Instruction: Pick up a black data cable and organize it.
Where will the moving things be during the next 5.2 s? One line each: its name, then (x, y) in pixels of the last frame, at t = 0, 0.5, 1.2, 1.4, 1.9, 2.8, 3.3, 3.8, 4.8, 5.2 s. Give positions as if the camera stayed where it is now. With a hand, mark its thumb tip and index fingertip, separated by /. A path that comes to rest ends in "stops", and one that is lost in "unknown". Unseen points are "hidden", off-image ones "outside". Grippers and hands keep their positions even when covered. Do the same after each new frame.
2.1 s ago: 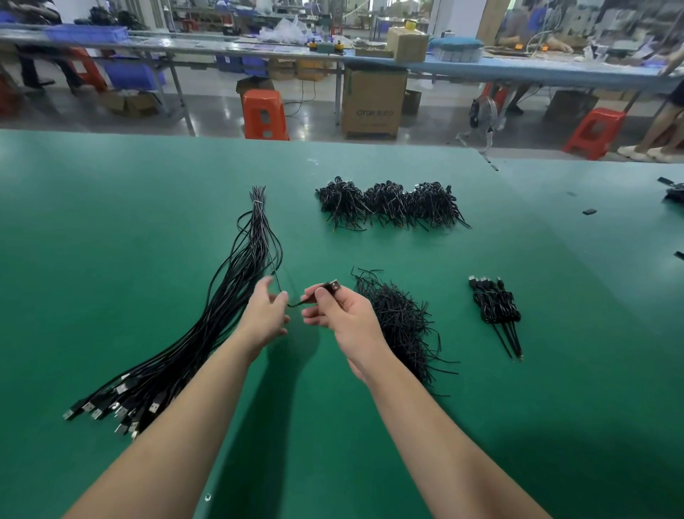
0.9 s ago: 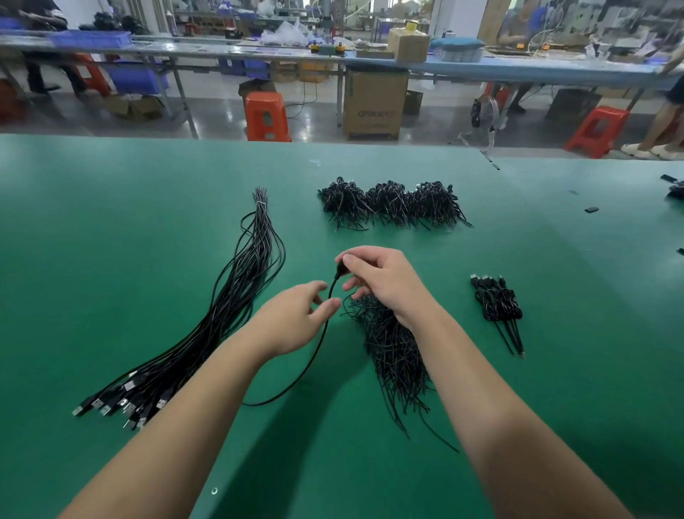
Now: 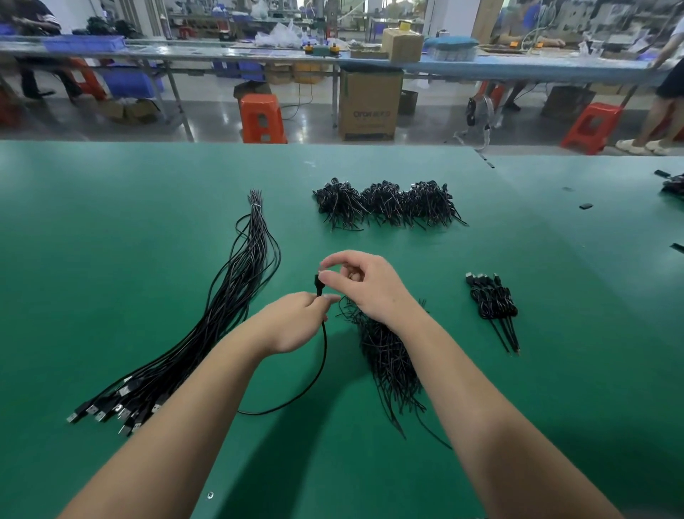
black USB data cable: (321, 366) (322, 349) (324, 328) (304, 321) (292, 315) (289, 300) (292, 315) (283, 285) (289, 308) (290, 316)
left hand: (326, 293)/(343, 293) (282, 256)/(322, 252) (308, 305)/(322, 320) (300, 291)/(321, 293) (273, 270)/(295, 274) (275, 266)/(302, 268) (306, 311)/(308, 337) (281, 258)/(298, 262) (296, 273)/(309, 292) (310, 285)/(323, 312)
right hand: (323, 269)/(323, 271) (307, 291)/(312, 318) (319, 303)/(319, 321) (314, 300)/(314, 320) (310, 330)/(315, 350) (304, 305)/(308, 327) (318, 296)/(321, 315) (300, 298)/(297, 315) (282, 328)/(294, 312) (281, 335)/(291, 320)

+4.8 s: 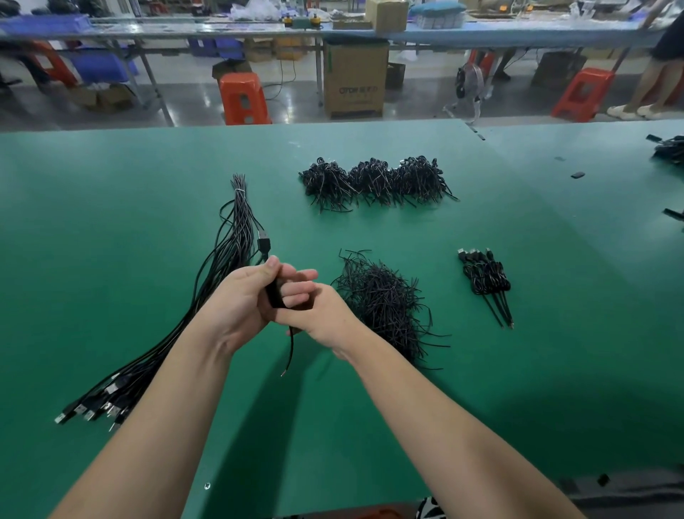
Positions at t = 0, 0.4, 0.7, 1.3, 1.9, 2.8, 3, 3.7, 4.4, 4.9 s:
black USB data cable: (275, 295) (277, 304) (281, 309) (291, 290) (285, 305) (331, 306) (330, 306) (324, 308) (317, 312) (316, 313)
black twist tie: hidden hidden hidden hidden hidden hidden (333, 299) (321, 294) (315, 321) hidden
left hand: (280, 258)/(295, 277) (296, 271)/(310, 297) (298, 280)/(315, 306) (289, 277)/(275, 306) (287, 290)/(288, 302) (324, 296)/(327, 296) (337, 304)/(336, 301) (307, 293)/(313, 295) (310, 321)/(315, 323) (301, 328)/(303, 327)
right hand: (270, 316)/(281, 299) (269, 323)/(279, 307) (277, 328)/(300, 314) (296, 304)/(298, 299) (287, 309)/(278, 320) (333, 318)/(330, 333) (330, 316)/(327, 330) (327, 319)/(327, 335) (323, 319)/(317, 329) (323, 320)/(319, 336)

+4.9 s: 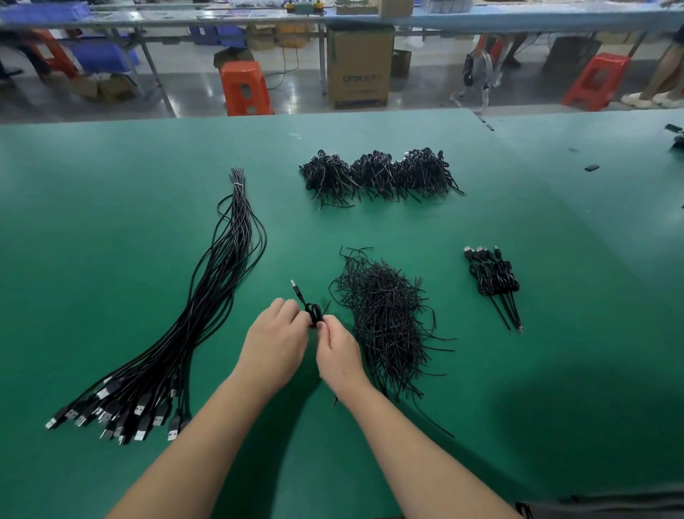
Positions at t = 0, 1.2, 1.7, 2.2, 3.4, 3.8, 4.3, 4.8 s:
black USB data cable: (314, 316) (313, 329) (298, 338) (298, 338) (307, 341) (306, 345) (301, 324) (316, 342)
black twist tie: hidden (318, 317) (306, 325) (305, 328) (306, 336) (300, 336) (296, 324) (316, 329)
left hand: (298, 331)/(300, 331) (306, 318)/(312, 323) (298, 331)/(300, 334) (294, 304)/(292, 329) (304, 332)/(301, 338) (299, 335)/(294, 340) (292, 325)/(291, 332) (290, 341)/(306, 339)
right hand: (321, 324)/(317, 339) (322, 327)/(313, 344) (303, 337)/(303, 346) (306, 336)/(312, 355) (308, 341)/(309, 345) (303, 344)/(303, 343) (311, 335)/(303, 322) (312, 328)/(305, 337)

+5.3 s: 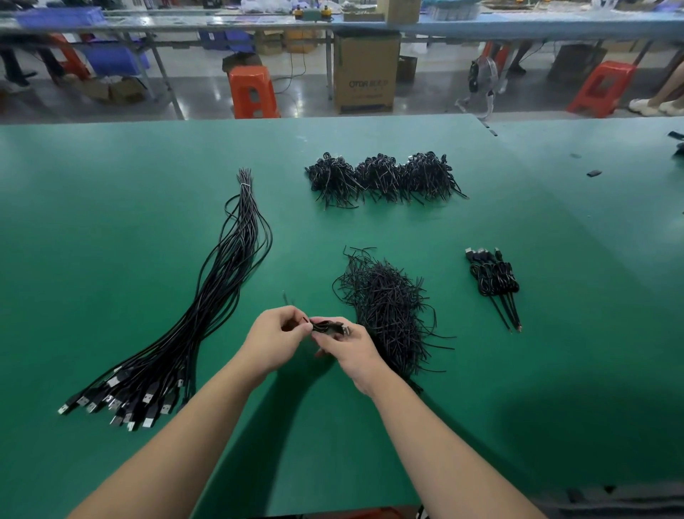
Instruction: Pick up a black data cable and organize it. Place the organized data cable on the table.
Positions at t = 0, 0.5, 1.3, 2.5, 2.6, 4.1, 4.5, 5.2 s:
black USB data cable: (323, 326) (322, 340) (311, 333) (316, 344) (315, 343) (410, 256) (457, 281) (470, 280)
left hand: (308, 326)/(306, 332) (308, 330)/(309, 334) (289, 332)/(300, 334) (284, 342)/(304, 339) (282, 340)/(304, 336) (252, 325)/(247, 311) (248, 330)/(246, 321) (249, 324)/(247, 322)
right hand: (313, 338)/(309, 325) (317, 320)/(308, 341) (313, 329)/(304, 335) (314, 326)/(311, 346) (312, 325)/(306, 343) (405, 251)/(401, 260) (448, 272)/(475, 276) (470, 273)/(479, 271)

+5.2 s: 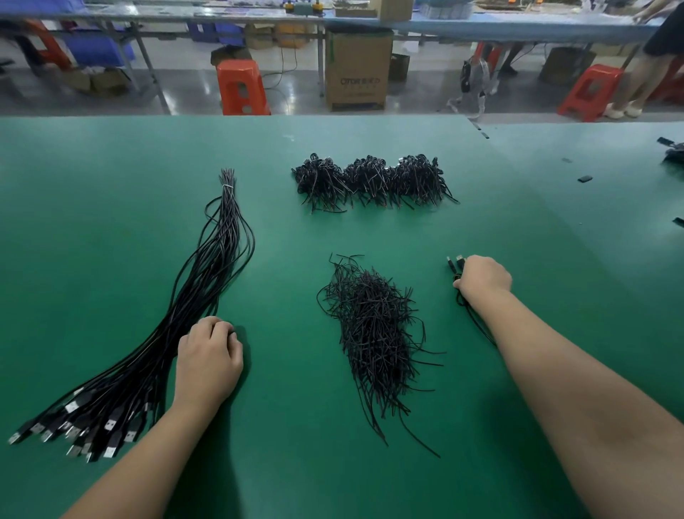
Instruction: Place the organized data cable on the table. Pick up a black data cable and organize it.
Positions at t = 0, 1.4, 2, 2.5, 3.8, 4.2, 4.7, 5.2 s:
black USB data cable: hidden hidden (207, 301) (250, 309) (247, 304) (266, 339) (314, 389) (315, 394)
left hand: (226, 339)/(225, 337) (168, 333)/(166, 331) (199, 309)/(209, 297) (245, 308)/(252, 300) (242, 311)/(238, 328) (253, 362)/(232, 378) (282, 256)/(300, 255) (283, 257)/(314, 273)
right hand: (461, 283)/(470, 282) (284, 350)/(283, 345) (285, 351)/(283, 346) (270, 343)/(284, 303) (354, 207)/(328, 217) (383, 192)/(358, 195) (292, 274)/(280, 293) (280, 283)/(283, 328)

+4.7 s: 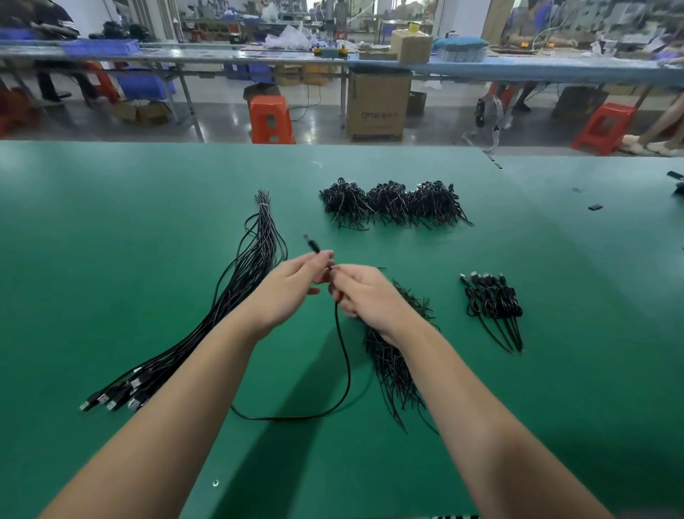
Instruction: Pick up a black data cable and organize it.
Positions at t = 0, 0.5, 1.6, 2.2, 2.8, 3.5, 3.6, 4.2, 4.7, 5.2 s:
black USB data cable: (347, 369) (349, 372) (339, 328) (343, 309) (305, 327) (304, 312) (299, 309) (316, 314) (300, 307) (309, 323)
left hand: (325, 255)/(338, 257) (326, 256)/(350, 272) (330, 309)/(340, 320) (323, 285)/(334, 279) (322, 298)/(330, 330) (299, 280)/(323, 287) (286, 266)/(302, 278) (317, 314)/(317, 335) (297, 280)/(319, 287) (315, 286)/(321, 302)
right hand: (332, 271)/(320, 287) (322, 277)/(324, 315) (339, 294)/(338, 315) (341, 298)/(347, 321) (332, 306)/(335, 327) (322, 325)/(327, 349) (322, 330)/(328, 354) (329, 305)/(327, 325) (319, 331)/(316, 350) (300, 340)/(299, 323)

